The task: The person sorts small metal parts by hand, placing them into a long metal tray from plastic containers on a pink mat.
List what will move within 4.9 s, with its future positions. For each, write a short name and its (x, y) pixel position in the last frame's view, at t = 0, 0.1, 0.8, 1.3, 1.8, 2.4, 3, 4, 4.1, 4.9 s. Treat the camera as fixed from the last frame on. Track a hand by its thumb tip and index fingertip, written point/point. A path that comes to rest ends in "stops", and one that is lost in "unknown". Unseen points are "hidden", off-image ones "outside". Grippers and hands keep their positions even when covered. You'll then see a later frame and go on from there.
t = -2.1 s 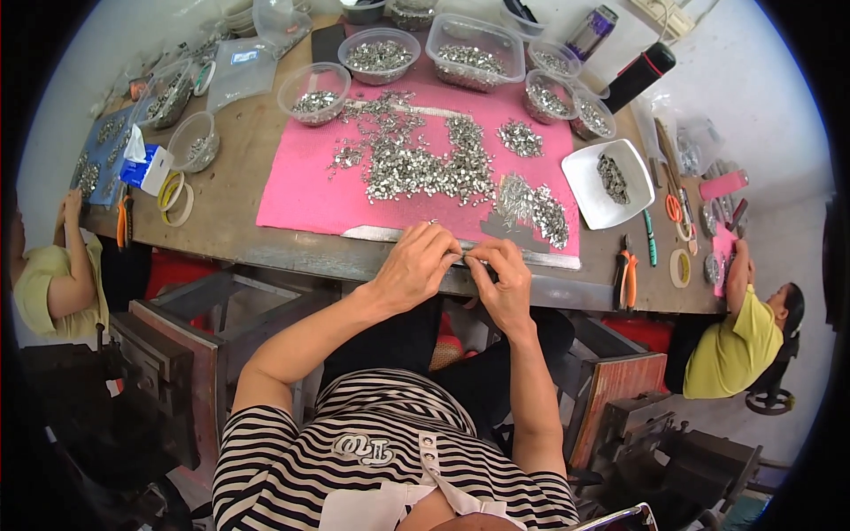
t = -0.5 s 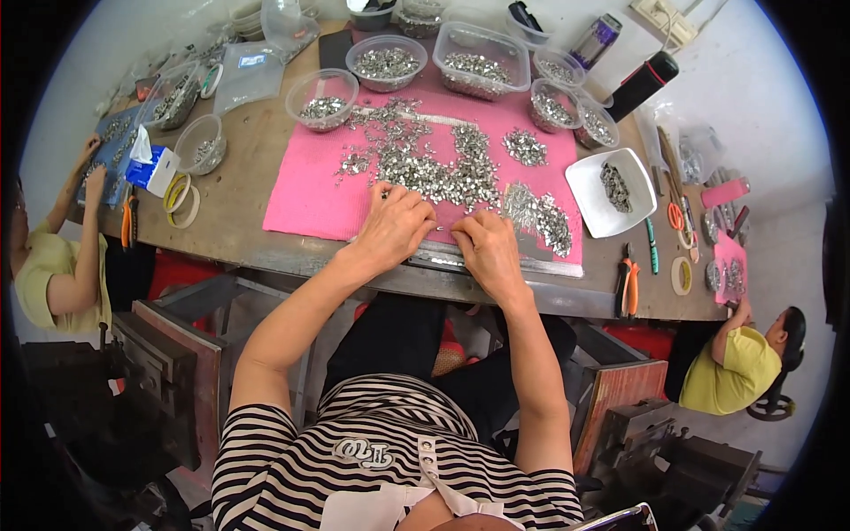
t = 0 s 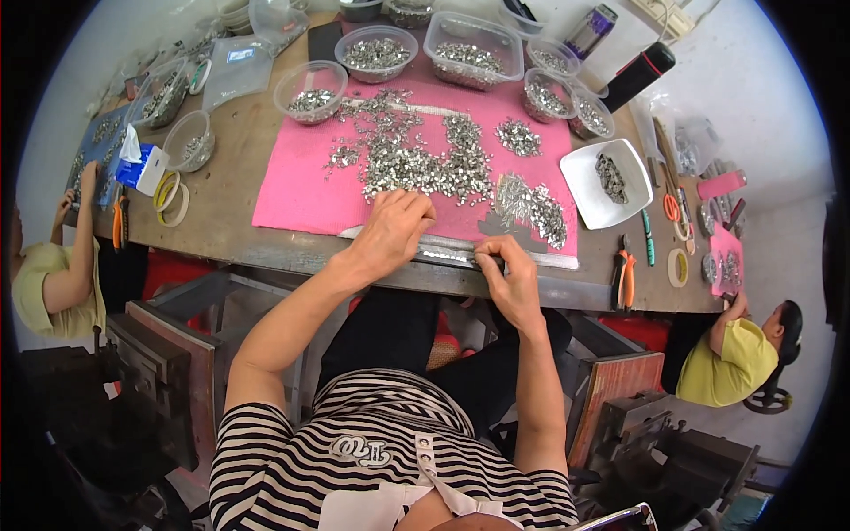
long slotted metal tray (jig): (440, 254) (440, 255) (438, 251) (452, 254) (455, 244) (458, 252) (461, 245) (594, 334) (604, 350) (626, 420)
left hand: (429, 221)/(429, 217) (434, 228)/(435, 223) (425, 211)/(424, 207) (458, 265)/(447, 235) (459, 256)/(451, 226) (459, 260)/(450, 235) (446, 249)/(438, 228) (567, 311)/(586, 297) (587, 327)/(606, 314) (637, 421)/(649, 410)
right hand: (482, 255)/(483, 252) (479, 257)/(482, 255) (474, 259)/(478, 254) (480, 255)/(481, 253) (481, 247)/(484, 245) (479, 257)/(480, 254) (490, 274)/(500, 240) (586, 377)/(611, 362) (594, 394)/(618, 381) outside

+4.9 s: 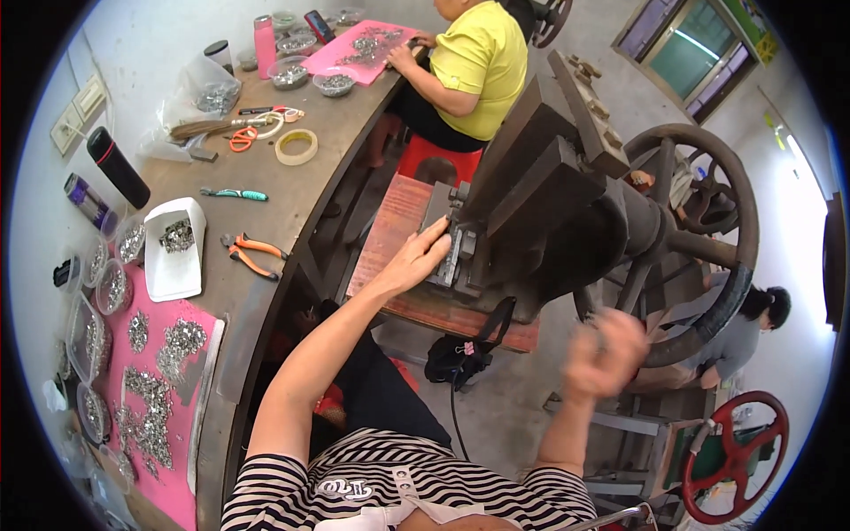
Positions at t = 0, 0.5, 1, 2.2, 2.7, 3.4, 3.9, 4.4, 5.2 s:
long slotted metal tray (jig): (450, 254) (456, 256) (468, 246) (470, 246) (429, 267) (215, 412) (202, 421) (204, 429) (199, 433)
narrow flat metal bar: hidden hidden hidden hidden hidden hidden (217, 412) (211, 483) (197, 484)
left hand: (452, 245)/(453, 217) (466, 300)/(452, 236) (473, 286)/(463, 227) (463, 226)/(476, 201) (422, 275)/(424, 255) (235, 419)/(217, 410) (218, 422)/(204, 412) (218, 482)/(200, 474) (223, 432)/(193, 428)
right hand: (587, 331)/(608, 326) (689, 318)/(696, 322) (702, 311)/(712, 306) (752, 207)/(778, 190) (532, 305)/(541, 262) (248, 373)/(222, 372) (235, 398)/(208, 376) (232, 400)/(210, 378) (223, 387)/(211, 383)

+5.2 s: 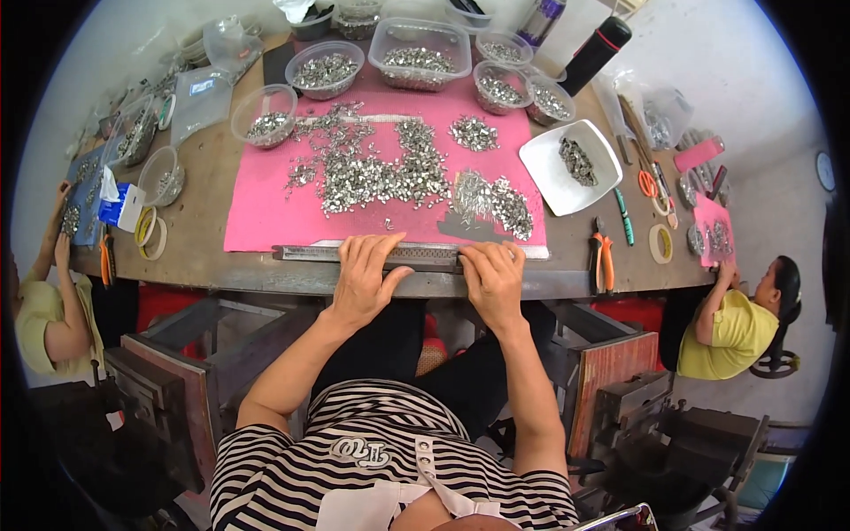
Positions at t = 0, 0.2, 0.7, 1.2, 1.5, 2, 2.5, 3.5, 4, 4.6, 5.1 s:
long slotted metal tray (jig): (418, 258) (416, 257) (423, 259) (388, 256) stops
short strip of joined metal links: hidden (457, 247) (542, 170) hidden hidden hidden hidden hidden hidden hidden hidden
left hand: (406, 270)/(399, 234) (407, 271)/(398, 232) (408, 271)/(398, 230) (478, 237)/(506, 198) (470, 241)/(497, 217) (483, 233)/(481, 227) (487, 233)/(485, 230) (428, 254)/(428, 249) (434, 254)/(436, 248) (493, 229)/(493, 227) (433, 231)/(431, 227)
right hand: (463, 259)/(466, 247) (461, 261)/(456, 248) (550, 185)/(553, 175) (506, 249)/(504, 228) (513, 252)/(510, 239) (501, 238)/(504, 235) (506, 244)/(510, 241) (508, 243)/(514, 243) (509, 247)/(513, 246) (510, 246)/(516, 245) (450, 257)/(455, 252)

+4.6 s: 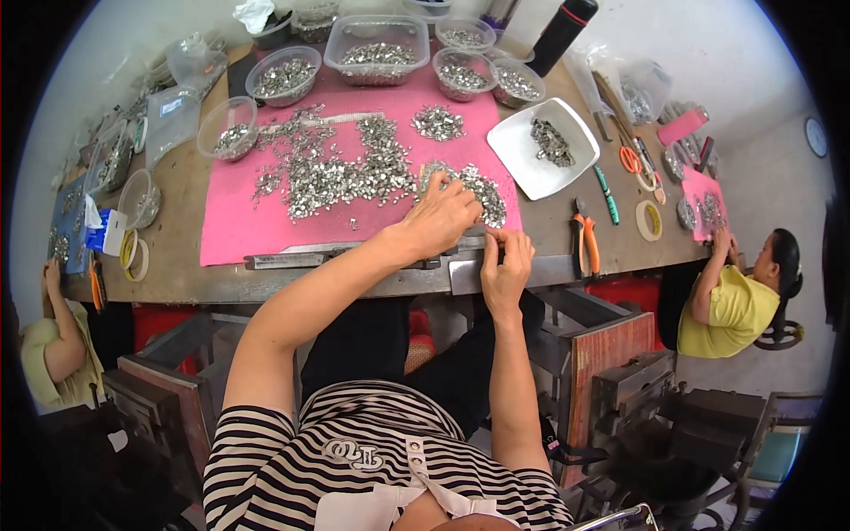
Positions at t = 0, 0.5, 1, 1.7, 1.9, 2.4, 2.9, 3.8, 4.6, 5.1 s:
long slotted metal tray (jig): (420, 260) (420, 260) (397, 255) (411, 254) (410, 252) (408, 255) (403, 253) hidden (408, 254) (389, 257)
left hand: (470, 221)/(469, 218) (406, 227)/(404, 223) (404, 249)/(402, 243) (409, 254)/(405, 240) (414, 250)/(407, 233) (407, 248)/(405, 239) (401, 242)/(402, 233) unknown
right hand: (489, 236)/(494, 234) (426, 253)/(430, 247) (448, 243)/(448, 238) (459, 232)/(459, 226) (491, 177)/(489, 173) (484, 170)/(486, 170) (476, 161)/(481, 164) (460, 236)/(458, 231) (434, 254)/(436, 248) (440, 249)/(440, 242)

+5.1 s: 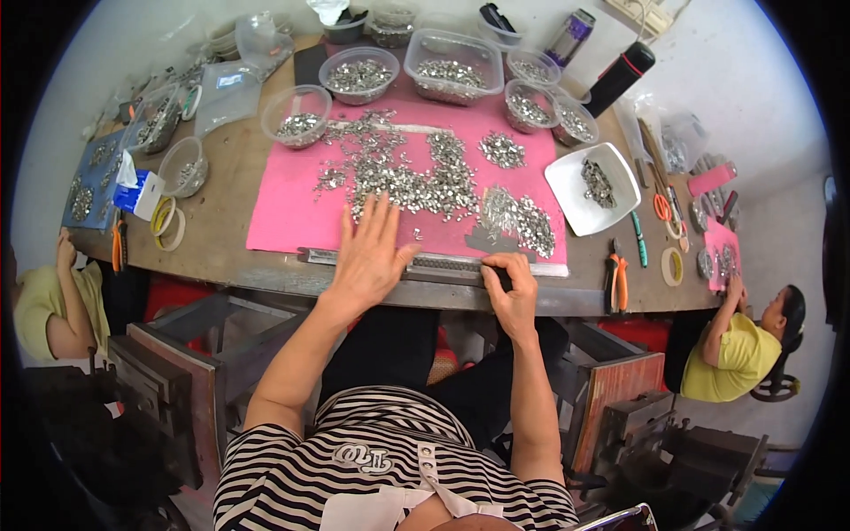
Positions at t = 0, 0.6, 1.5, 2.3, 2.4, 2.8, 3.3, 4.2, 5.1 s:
left hand: (415, 246)/(389, 205) (446, 269)/(426, 218) (406, 255)/(412, 229) (395, 232)/(397, 229) (395, 230)/(397, 227) (403, 235)/(402, 233) (409, 258)/(408, 253) (420, 263)/(417, 250) (416, 231)/(413, 226)
right hand: (486, 269)/(488, 262) (489, 268)/(489, 262) (445, 238)/(434, 222) (434, 232)/(439, 230) (435, 233)/(441, 231) (442, 236)/(440, 231) (441, 234)/(442, 230) (447, 246)/(450, 244) (449, 245)/(453, 242)

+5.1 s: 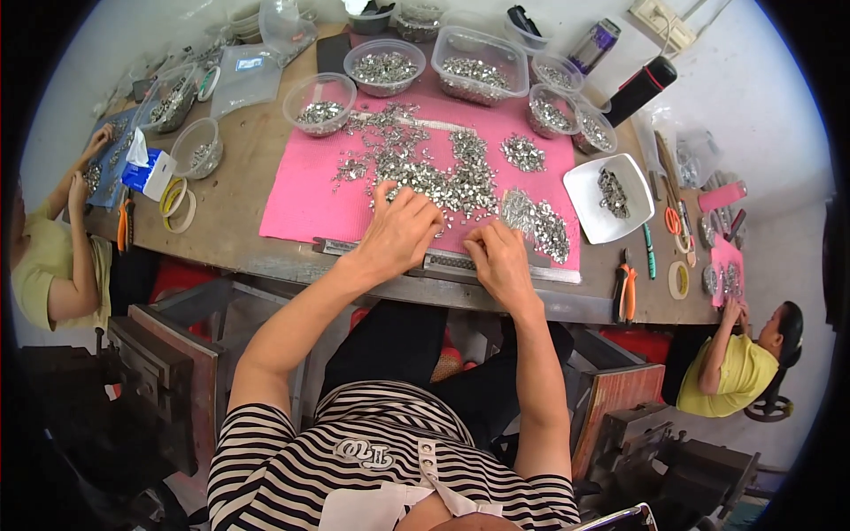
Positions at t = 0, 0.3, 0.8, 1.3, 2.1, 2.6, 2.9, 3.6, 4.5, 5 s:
left hand: (434, 229)/(432, 224) (434, 263)/(433, 257) (425, 221)/(425, 214) (421, 219)/(417, 212) (405, 221)/(406, 215) (421, 231)/(420, 226) (449, 266)/(449, 259) (416, 212)/(417, 208) (427, 223)/(425, 219) (459, 265)/(460, 259)
right hand: (466, 246)/(470, 243) (450, 266)/(458, 260) (454, 234)/(456, 228) (456, 259)/(460, 255) (449, 226)/(453, 222) (452, 223)/(458, 220) (469, 263)/(472, 258) (452, 226)/(450, 220) (482, 244)/(484, 241) (480, 244)/(484, 242)

